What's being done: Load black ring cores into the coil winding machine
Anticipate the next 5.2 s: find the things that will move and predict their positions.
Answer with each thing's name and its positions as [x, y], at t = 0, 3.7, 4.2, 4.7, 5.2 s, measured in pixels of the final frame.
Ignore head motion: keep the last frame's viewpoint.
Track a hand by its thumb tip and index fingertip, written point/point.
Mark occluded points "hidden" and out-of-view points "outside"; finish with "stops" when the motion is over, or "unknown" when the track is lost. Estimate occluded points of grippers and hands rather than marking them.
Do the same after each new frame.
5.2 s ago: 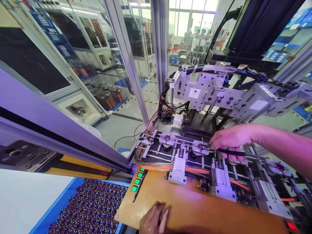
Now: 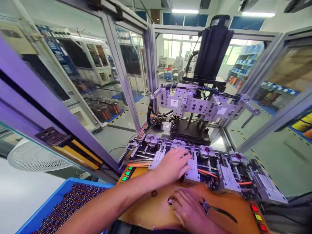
ring core wound with red wire: [182, 176] [187, 207] stops
left hand: [190, 170]/[189, 161] outside outside unknown
right hand: [177, 203]/[174, 203] outside outside unknown

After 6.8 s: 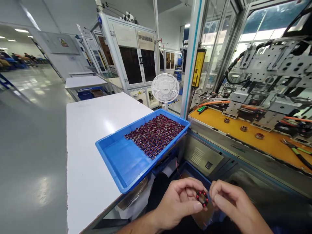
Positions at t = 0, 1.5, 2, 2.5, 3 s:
ring core wound with red wire: [202, 198] [210, 203] [209, 203] [204, 200] [199, 197]
left hand: [204, 210]/[204, 192] [211, 215]/[213, 194] [211, 217]/[213, 193] unknown
right hand: [210, 191]/[215, 206] [213, 199]/[219, 211] [217, 206]/[223, 218] unknown

